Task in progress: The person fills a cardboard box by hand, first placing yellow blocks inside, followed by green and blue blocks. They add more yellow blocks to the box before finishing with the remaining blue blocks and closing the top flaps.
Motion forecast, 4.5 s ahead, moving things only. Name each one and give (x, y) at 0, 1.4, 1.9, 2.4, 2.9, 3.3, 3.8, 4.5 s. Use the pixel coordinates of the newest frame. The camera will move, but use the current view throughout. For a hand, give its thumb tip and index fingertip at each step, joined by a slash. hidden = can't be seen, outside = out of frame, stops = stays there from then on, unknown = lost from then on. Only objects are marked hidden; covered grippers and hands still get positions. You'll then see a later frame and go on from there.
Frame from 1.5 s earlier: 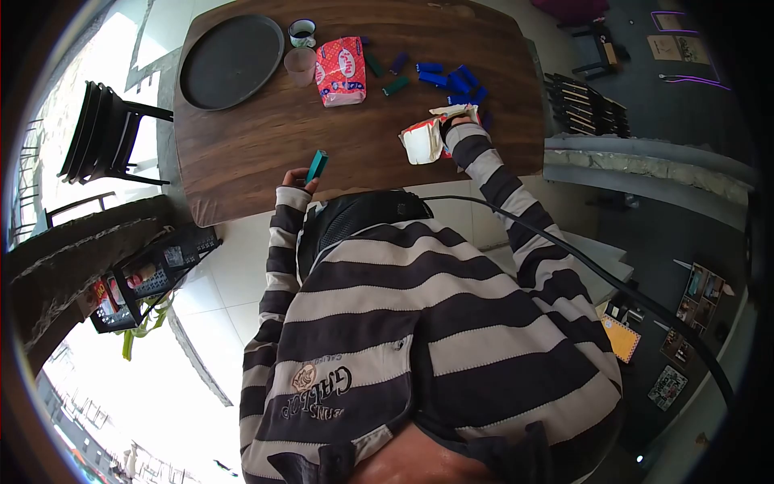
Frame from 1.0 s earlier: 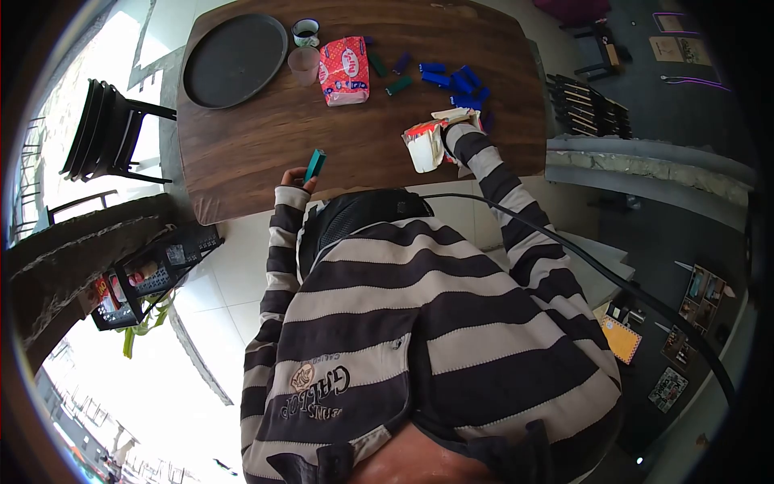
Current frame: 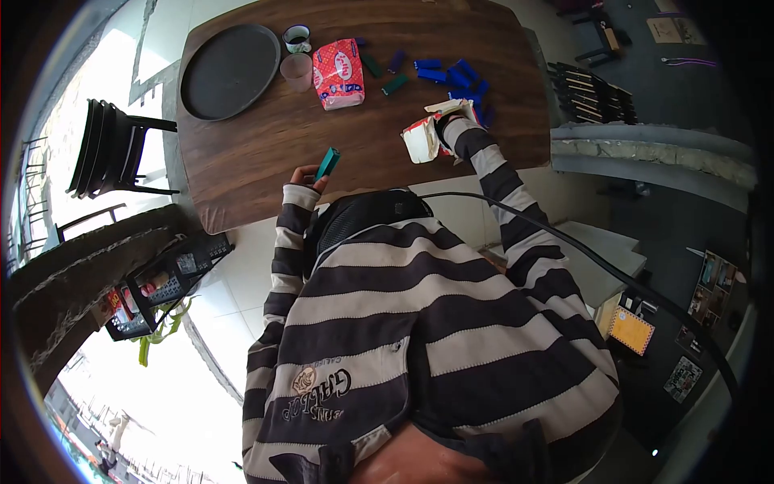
red and white cardboard box: (435, 132) (432, 131) (466, 129) (439, 121) (443, 122) (446, 131) stops
green block: (327, 165) (369, 157) (462, 128) hidden hidden hidden hidden hidden
green block: (394, 85) (394, 85) (394, 85) (394, 85) (394, 85) (394, 85) (415, 62) (431, 108)
green block: (371, 65) (371, 65) (371, 65) (371, 65) (371, 65) (383, 60) (403, 53) (466, 119)
left hand: (326, 177)/(317, 169) (359, 167)/(354, 152) (457, 129)/(464, 110) (424, 131)/(418, 110) (404, 102)/(402, 80) (379, 80)/(365, 78) (422, 77)/(408, 64) (440, 124)/(436, 121)
right hand: (462, 108)/(447, 98) (447, 124)/(447, 123) (473, 124)/(466, 120) (451, 132)/(455, 129) (451, 132)/(451, 126) (522, 122)/(517, 115) (523, 158)/(521, 154) (464, 127)/(470, 111)

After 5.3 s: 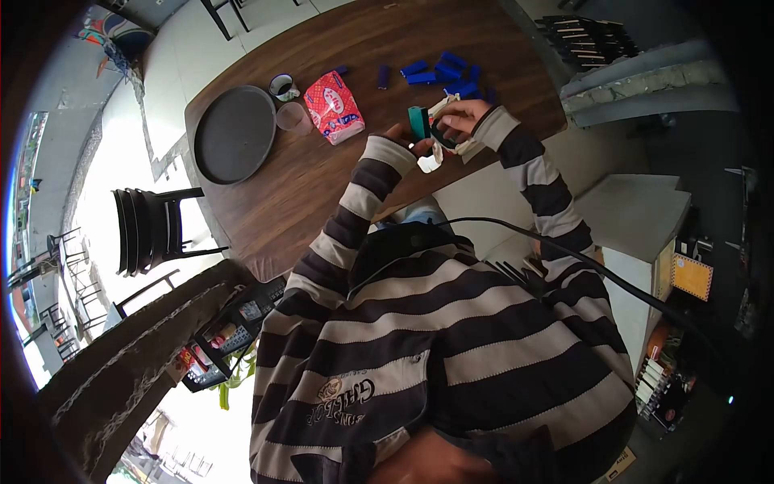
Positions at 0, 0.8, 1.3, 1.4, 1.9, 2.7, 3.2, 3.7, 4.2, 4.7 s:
bunch of blue blocks: (457, 80) (457, 80) (457, 80) (457, 80) (457, 80) (457, 80) (449, 75) (441, 78) (463, 94) (501, 111)
left hand: (429, 145)/(413, 141) (439, 118)/(452, 115) (429, 124)/(443, 115) (427, 125)/(442, 118) (438, 127)/(450, 127) (461, 148)/(461, 135) (443, 109)/(453, 102) (424, 103)/(433, 97) (408, 113)/(414, 96) (445, 141)/(437, 96)
right hand: (446, 123)/(442, 117) (460, 107)/(463, 106) (449, 127)/(450, 122) (445, 131)/(446, 127) (452, 132)/(454, 130) (484, 78)/(479, 67) (457, 88)/(448, 77) (448, 89)/(434, 70) (467, 105)/(464, 77) (504, 108)/(495, 105)

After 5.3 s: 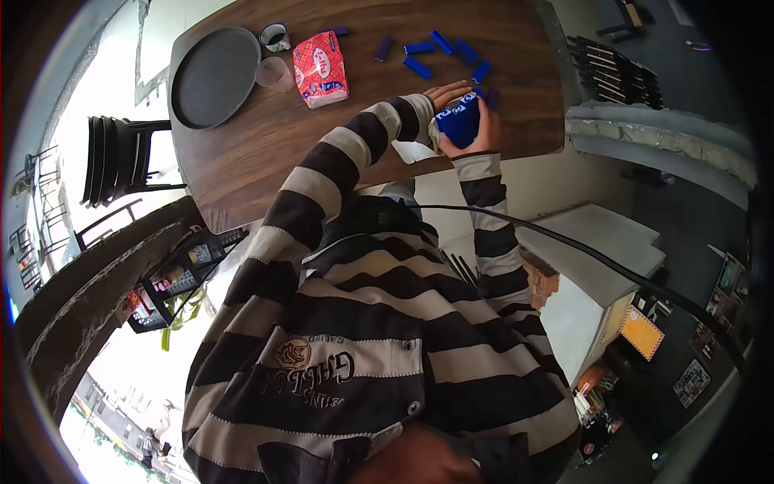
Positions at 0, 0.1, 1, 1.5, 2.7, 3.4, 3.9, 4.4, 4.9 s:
bunch of blue blocks: (458, 121) (461, 124) (444, 135) (449, 131) hidden hidden hidden hidden hidden
left hand: (450, 129)/(468, 90) (454, 130)/(473, 92) (427, 137)/(447, 100) (430, 156)/(445, 100) (428, 132)/(439, 103) (280, 172)/(251, 173) (288, 202)/(249, 203) (288, 202)/(249, 204) unknown
right hand: (448, 133)/(480, 97) (449, 134)/(483, 101) (451, 143)/(462, 121) (453, 144)/(467, 122) (426, 132)/(441, 117) (429, 145)/(441, 115) stops

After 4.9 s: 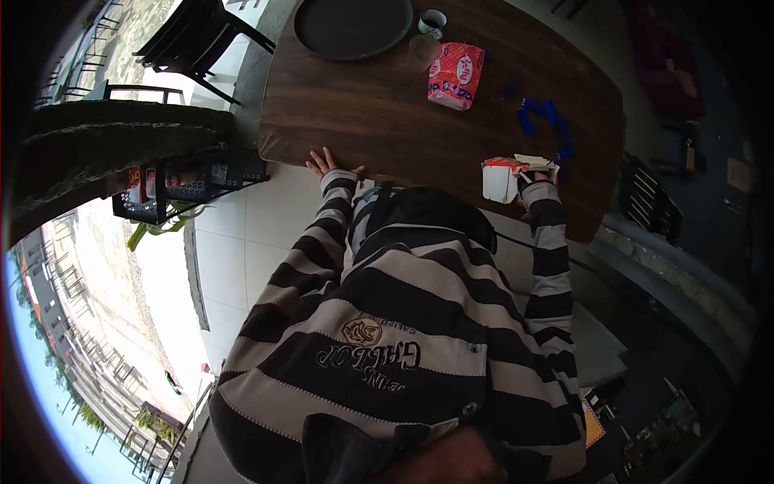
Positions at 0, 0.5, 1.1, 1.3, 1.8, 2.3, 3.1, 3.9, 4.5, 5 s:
blue block: hidden hidden (578, 184) (530, 185) (567, 180) (547, 185) hidden hidden hidden hidden
handful of blue blocks: (556, 121) (556, 121) (556, 121) (556, 121) (556, 121) (556, 121) (556, 121) (556, 121) (556, 121) (559, 137)
right hand: (522, 188)/(536, 172) (522, 186)/(536, 175) (561, 188)/(563, 181) (529, 189)/(532, 178) (556, 183)/(566, 173) (540, 189)/(553, 180) (534, 180)/(539, 176) (538, 176)/(540, 174) (566, 156)/(578, 155) (564, 151)/(575, 144)

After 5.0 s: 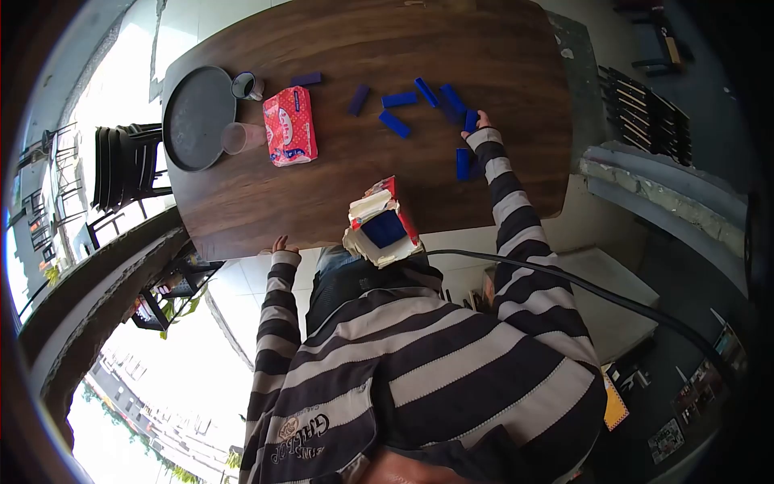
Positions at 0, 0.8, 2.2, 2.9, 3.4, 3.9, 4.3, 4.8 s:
red and white cardboard box: (383, 225) (383, 219) (373, 197) (373, 197) (384, 178) (374, 178) (391, 174) (380, 174)
handful of blue blocks: (460, 111) (449, 87) (412, 90) (395, 100) (374, 192) (347, 180) (369, 158) (362, 160)
left hand: (296, 248)/(285, 233) (370, 187)/(386, 178) (328, 225)/(326, 214) (324, 235)/(319, 221) (370, 180)/(361, 156) (368, 180)/(375, 160) (378, 196)/(364, 162) (376, 198)/(355, 160)
right hand: (469, 128)/(482, 110) (452, 93)/(454, 70) (410, 97)/(417, 79) (399, 109)/(400, 87) (369, 211)/(380, 174) (349, 201)/(354, 167) (349, 175)/(366, 140) (361, 171)/(366, 145)

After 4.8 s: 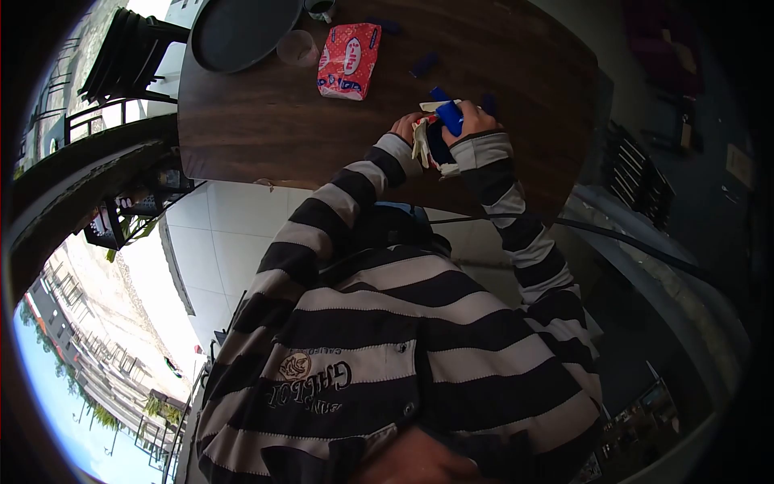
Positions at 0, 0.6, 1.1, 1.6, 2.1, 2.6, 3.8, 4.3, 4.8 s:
red and white cardboard box: (438, 138) (448, 142) (446, 137) (451, 133) (455, 135) (459, 135) (438, 142) (433, 140) (432, 150)
handful of blue blocks: (450, 117) (487, 125) (454, 137) (492, 120) (477, 132) hidden (444, 151) (431, 139) (434, 148)
left hand: (429, 158)/(423, 115) (430, 161)/(422, 115) (432, 161)/(425, 114) (435, 157)/(424, 111) (435, 153)/(428, 112) (440, 154)/(435, 114) (425, 155)/(419, 122) (421, 139)/(425, 127) (397, 163)/(393, 122)
right hand: (446, 127)/(461, 107) (469, 141)/(482, 112) (450, 158)/(463, 129) (471, 120)/(485, 111) (463, 134)/(473, 117) (480, 126)/(486, 124) (451, 142)/(452, 122) (436, 142)/(442, 130) (483, 153)/(490, 145)

